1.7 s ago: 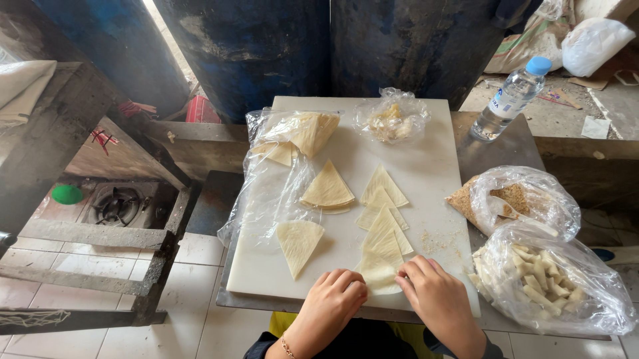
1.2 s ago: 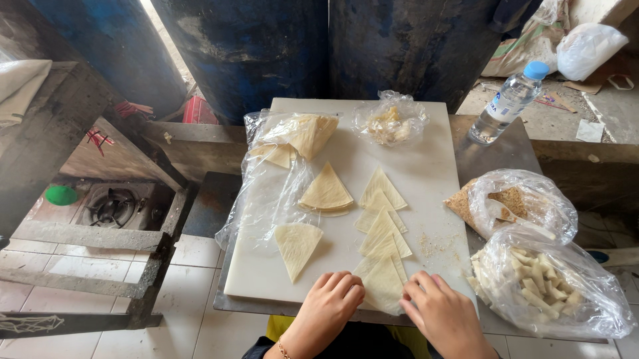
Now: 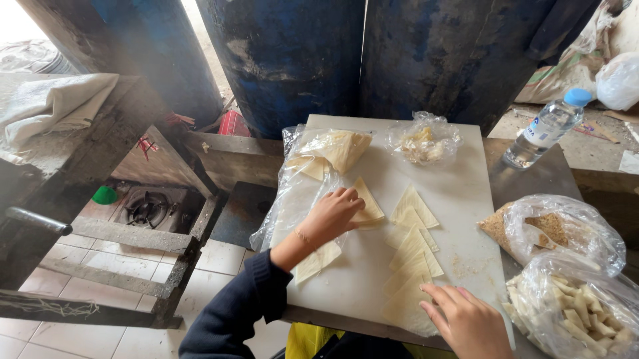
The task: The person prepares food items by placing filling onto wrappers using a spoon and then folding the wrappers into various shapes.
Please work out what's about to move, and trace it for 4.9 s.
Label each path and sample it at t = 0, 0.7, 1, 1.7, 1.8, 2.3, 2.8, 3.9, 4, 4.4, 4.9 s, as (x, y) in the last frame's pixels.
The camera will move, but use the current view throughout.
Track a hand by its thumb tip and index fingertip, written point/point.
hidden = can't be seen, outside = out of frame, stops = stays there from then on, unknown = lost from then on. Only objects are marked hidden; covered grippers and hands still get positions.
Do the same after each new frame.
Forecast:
stack of triangular wrappers: (367, 205) (367, 205) (367, 205) (364, 203) (365, 204) (362, 200) (363, 201) (363, 202) (361, 199) (359, 179) (333, 176)
clear plastic wrapper bag: (303, 184) (308, 177) (307, 177) (303, 170) stops
left hand: (356, 228)/(359, 211) (346, 181)/(340, 177) (327, 168)/(324, 169) (358, 218)/(351, 211) (356, 221)/(349, 213) (353, 207)/(341, 196) (350, 206)/(341, 194) (353, 205)/(346, 194) (349, 200)/(341, 192) (350, 190)/(344, 183) (319, 190)/(315, 184)
right hand: (426, 306)/(425, 284) (446, 293)/(443, 277) (371, 220)/(373, 212) (371, 192)/(372, 191) (374, 203)/(371, 195) (366, 188)/(365, 173) (364, 184)/(367, 176) (389, 172)/(387, 167) (391, 172)/(386, 166) (382, 173)/(370, 159) (380, 170)/(375, 165)

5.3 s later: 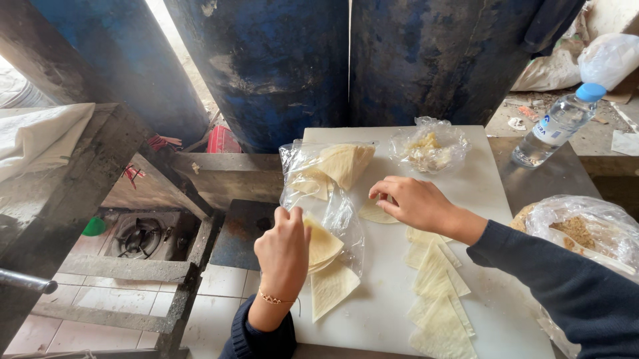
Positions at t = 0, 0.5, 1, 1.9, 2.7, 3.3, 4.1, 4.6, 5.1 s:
stack of triangular wrappers: (319, 244) (309, 236) stops
thin triangular wrapper: hidden hidden hidden hidden hidden hidden (366, 229) (387, 247) (382, 226)
left hand: (312, 225)/(300, 215) (362, 221)/(368, 209) (365, 222)/(362, 199) (325, 255)/(325, 242) (321, 247)/(317, 245) (311, 240)/(311, 241) (359, 239)/(354, 226) (329, 256)/(327, 241) (321, 247)/(320, 241)
right hand: (379, 202)/(374, 197) (362, 234)/(357, 212) (387, 211)/(389, 208) (394, 220)/(394, 214) (392, 237)/(380, 223) (370, 253)/(361, 243) (377, 225)/(375, 216) (404, 249)/(396, 241) (393, 241)/(390, 236)

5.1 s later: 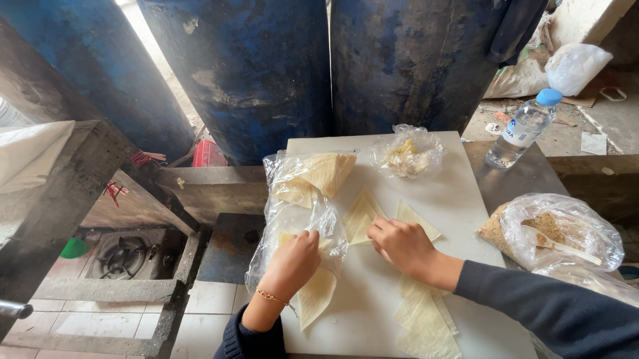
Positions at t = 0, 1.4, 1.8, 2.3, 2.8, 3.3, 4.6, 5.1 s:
thin triangular wrapper: hidden (383, 254) (372, 256) (372, 247) stops
thin triangular wrapper: hidden hidden hidden hidden (348, 284) (367, 265) (366, 270) (366, 270)
thin triangular wrapper: (316, 294) (316, 294) (316, 294) (316, 294) (316, 294) hidden (320, 292) (332, 313)
left hand: (310, 253)/(310, 248) (304, 279)/(300, 269) (302, 281)/(296, 273) (296, 274)/(294, 276) (337, 272)/(338, 263) (343, 282)/(347, 279) (305, 320)/(306, 314) (324, 333)/(321, 327)
right hand: (380, 245)/(377, 239) (409, 284)/(383, 268) (383, 277)/(376, 267) (373, 271)/(371, 264) (361, 274)/(359, 255) (391, 281)/(389, 282) (396, 299)/(390, 292) (370, 325)/(355, 299)

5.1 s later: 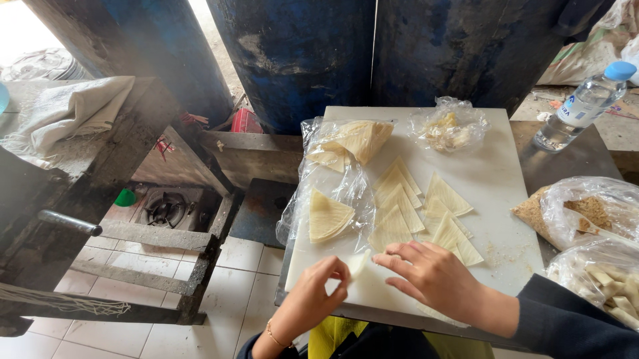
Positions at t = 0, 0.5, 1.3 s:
thin triangular wrapper: (354, 269) (385, 284) (396, 284)
left hand: (346, 285)/(343, 279) (357, 282)/(365, 282) (373, 285)/(375, 278)
right hand: (391, 283)/(378, 256) (398, 277)/(393, 268) (410, 264)/(404, 254)

